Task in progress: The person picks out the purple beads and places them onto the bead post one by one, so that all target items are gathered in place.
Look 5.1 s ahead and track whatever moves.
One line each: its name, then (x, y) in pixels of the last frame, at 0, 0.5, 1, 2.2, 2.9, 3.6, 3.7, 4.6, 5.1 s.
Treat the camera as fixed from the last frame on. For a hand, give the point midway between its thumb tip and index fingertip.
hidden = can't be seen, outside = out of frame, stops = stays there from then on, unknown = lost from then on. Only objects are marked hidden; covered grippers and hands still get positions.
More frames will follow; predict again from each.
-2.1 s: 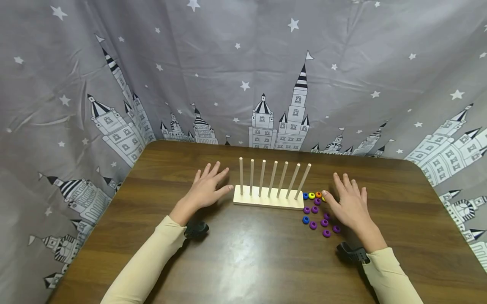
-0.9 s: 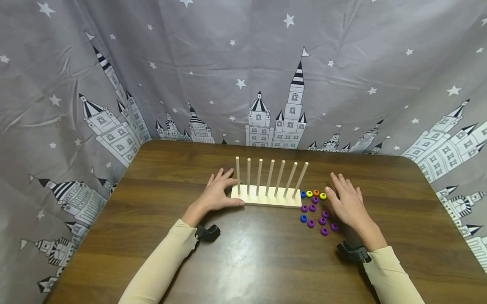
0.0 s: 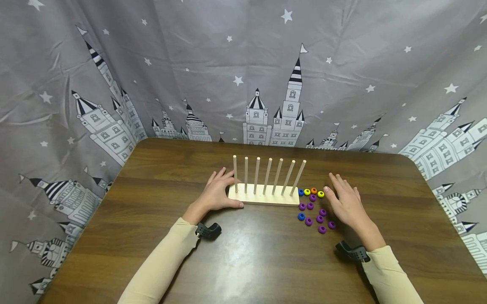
right hand: (318, 180) (317, 181) (317, 184) (304, 192) stops

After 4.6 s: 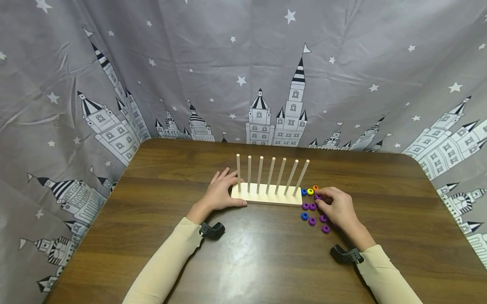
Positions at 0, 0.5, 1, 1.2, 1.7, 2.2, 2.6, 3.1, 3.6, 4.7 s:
purple bead: (317, 197) (317, 196) (317, 195) (317, 194) (317, 189) (317, 182) (318, 175) (320, 154) (306, 142) (254, 142)
right hand: (307, 196) (306, 195) (306, 195) (305, 194) (305, 189) (305, 183) (307, 175) (307, 154) (293, 143) (243, 142)

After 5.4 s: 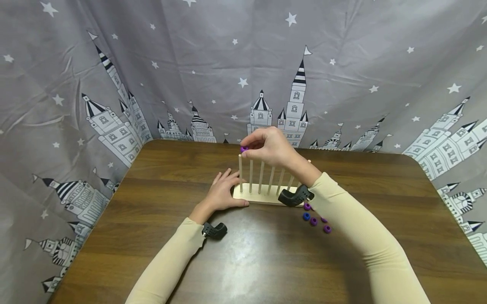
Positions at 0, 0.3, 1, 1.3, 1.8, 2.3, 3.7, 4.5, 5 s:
purple bead: (244, 149) (241, 151) (241, 154) (240, 155) (240, 157) (240, 157) (241, 190) stops
right hand: (233, 151) (231, 152) (231, 156) (229, 156) (229, 158) (230, 159) (230, 157) (269, 142) (300, 149)

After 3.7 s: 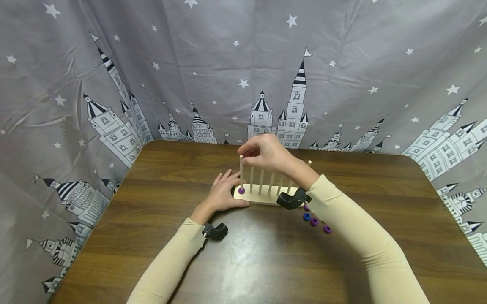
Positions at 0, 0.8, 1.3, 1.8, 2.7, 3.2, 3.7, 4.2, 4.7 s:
right hand: (231, 157) (269, 142) (300, 150) (306, 174) (304, 202) stops

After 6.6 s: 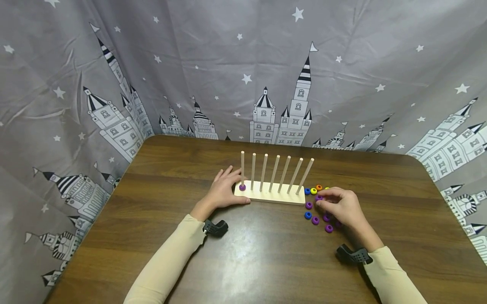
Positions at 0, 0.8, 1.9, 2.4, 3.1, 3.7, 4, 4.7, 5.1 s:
purple bead: (320, 199) (320, 188) (326, 160) (320, 145) (297, 139) (277, 136) (266, 139) (250, 145) (245, 149)
right hand: (309, 199) (309, 189) (314, 161) (309, 146) (287, 139) (267, 137) (256, 139) (240, 146) (236, 148)

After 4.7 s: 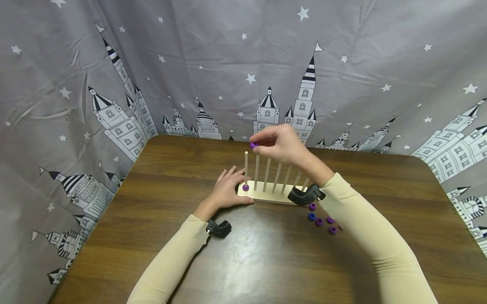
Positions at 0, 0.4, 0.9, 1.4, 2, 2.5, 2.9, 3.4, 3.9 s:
purple bead: (253, 145) (248, 149) (247, 151) (246, 155) (246, 171) (246, 184) stops
right hand: (244, 146) (239, 149) (237, 151) (237, 155) unknown

